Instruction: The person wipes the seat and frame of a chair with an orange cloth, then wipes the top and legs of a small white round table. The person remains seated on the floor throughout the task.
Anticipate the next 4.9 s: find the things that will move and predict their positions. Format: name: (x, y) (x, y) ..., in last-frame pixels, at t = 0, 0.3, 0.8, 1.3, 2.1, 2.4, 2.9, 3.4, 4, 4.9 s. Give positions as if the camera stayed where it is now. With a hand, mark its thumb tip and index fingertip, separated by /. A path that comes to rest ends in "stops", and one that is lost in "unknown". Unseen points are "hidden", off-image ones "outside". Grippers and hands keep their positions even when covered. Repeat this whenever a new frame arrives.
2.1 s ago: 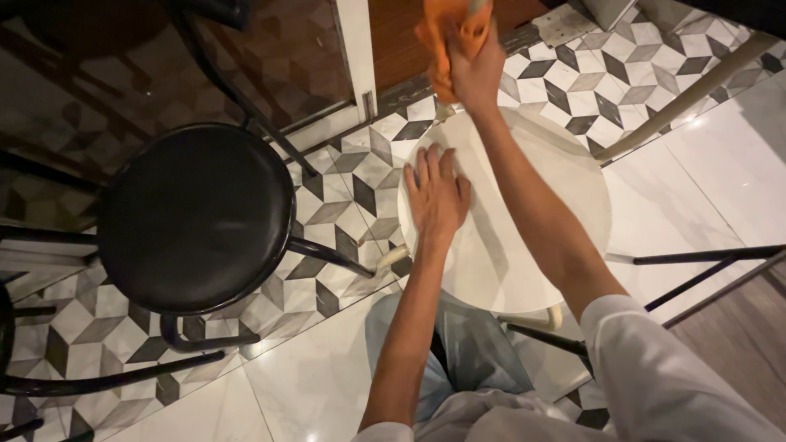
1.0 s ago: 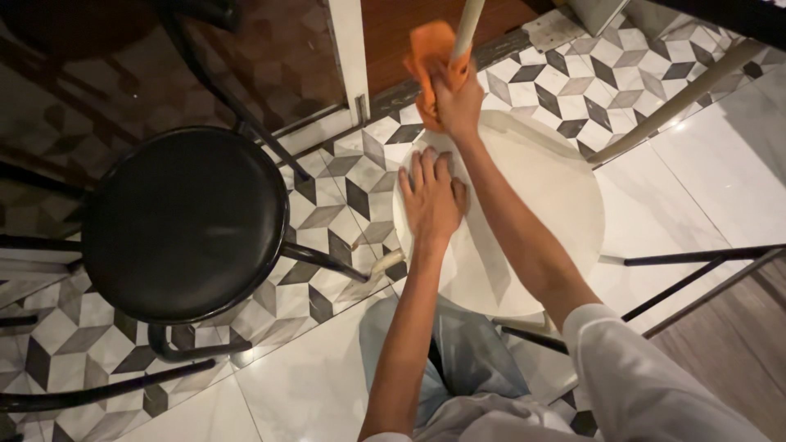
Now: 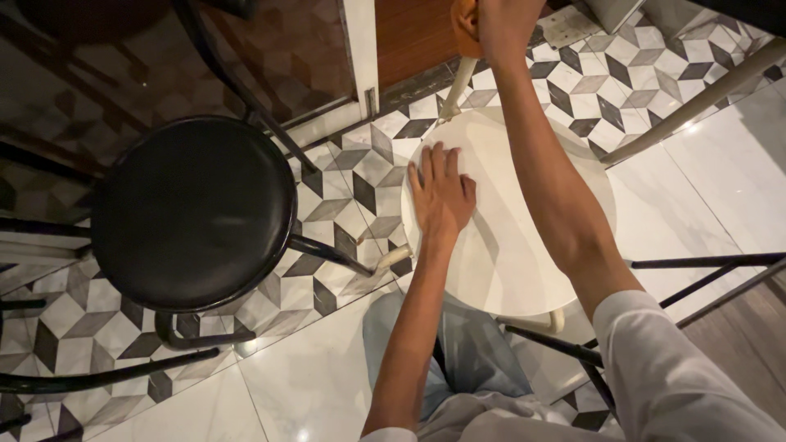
orange cloth: (467, 25) (456, 37) (449, 54) (465, 34) (458, 31) (470, 27) (449, 74) (480, 107) (763, 83) (784, 54)
right hand: outside/(492, 2) (457, 36)/(473, 26) (452, 53)/(469, 39) outside (463, 20)/(480, 8) outside (444, 81)/(462, 61) (488, 128)/(487, 104) (749, 78)/outside (691, 36)/outside

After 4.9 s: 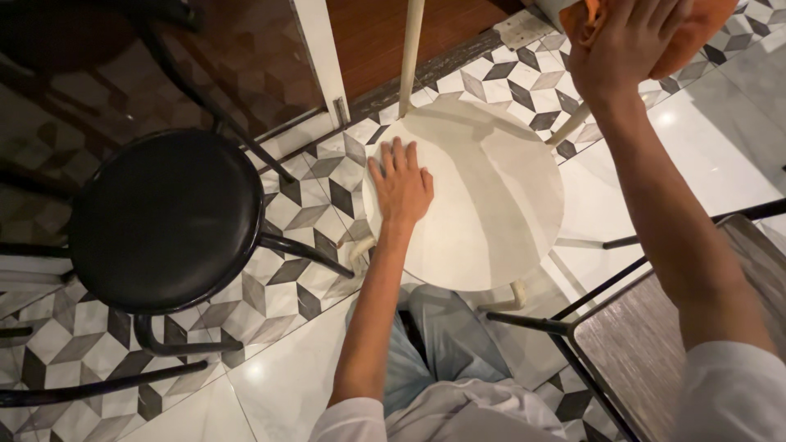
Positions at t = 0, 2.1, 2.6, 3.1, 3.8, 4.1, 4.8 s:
orange cloth: (669, 31) hidden (553, 9) (468, 1) (630, 15) (502, 4) (631, 28)

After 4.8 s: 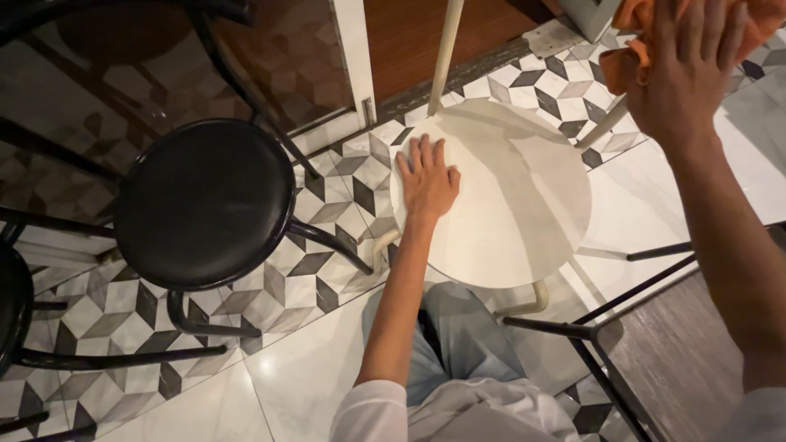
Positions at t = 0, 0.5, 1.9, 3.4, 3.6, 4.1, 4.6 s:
orange cloth: (669, 34) (583, 8) hidden (574, 11) (640, 33) (661, 51) (588, 121)
right hand: (635, 62)/outside (536, 33)/outside unknown

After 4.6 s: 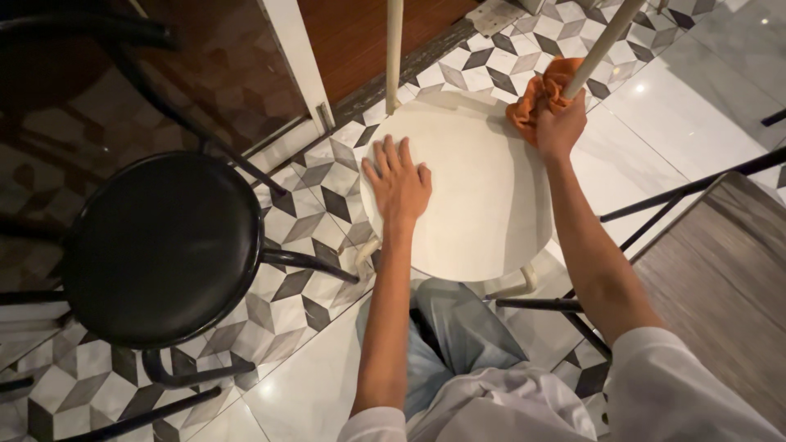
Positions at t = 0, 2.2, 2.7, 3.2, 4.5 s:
orange cloth: (543, 98) hidden outside outside outside
left hand: (422, 166)/(402, 138) outside outside outside outside

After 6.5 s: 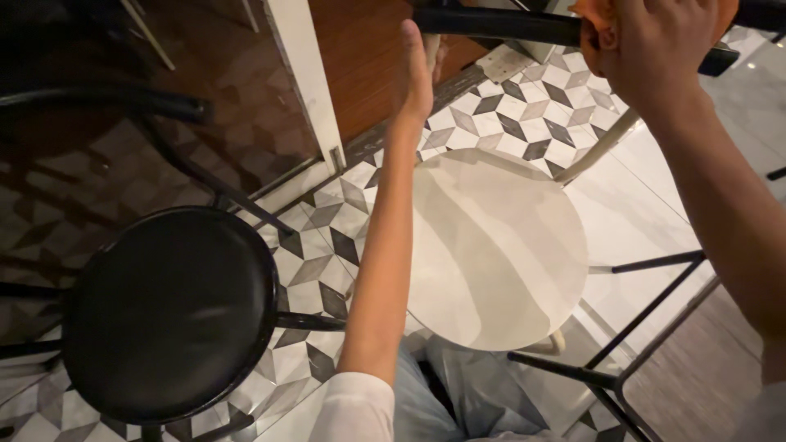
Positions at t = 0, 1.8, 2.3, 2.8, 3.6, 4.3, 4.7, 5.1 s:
orange cloth: (626, 25) hidden (591, 24) (697, 55) (606, 135) (457, 236) (476, 154) (540, 220)
left hand: (405, 31)/(443, 44) (403, 37)/(438, 60) (405, 31)/(442, 50) (404, 31)/(444, 50) (399, 28)/(438, 52) (405, 36)/(425, 65) (400, 41)/(417, 69) unknown

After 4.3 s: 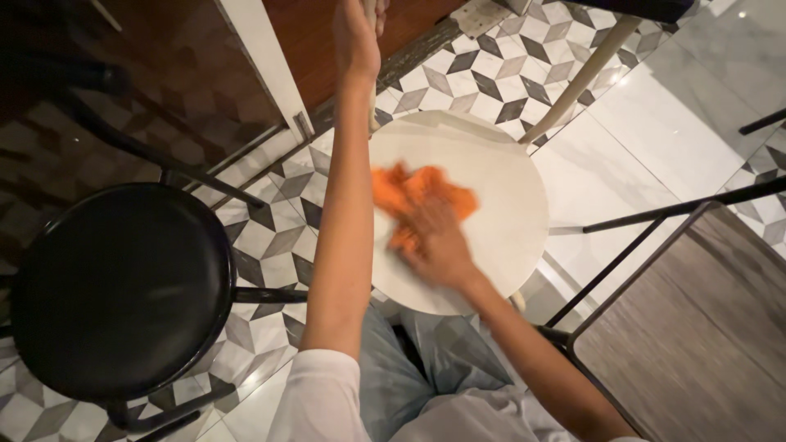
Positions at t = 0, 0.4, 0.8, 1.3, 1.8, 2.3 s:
orange cloth: (420, 200) (440, 113) (506, 180) (460, 307) (435, 393) (477, 164)
right hand: (403, 249)/(403, 211) (413, 158)/(420, 123) (467, 213)/(484, 183) (459, 352)/(441, 327) (464, 391)/(444, 381) (479, 118)/(478, 119)

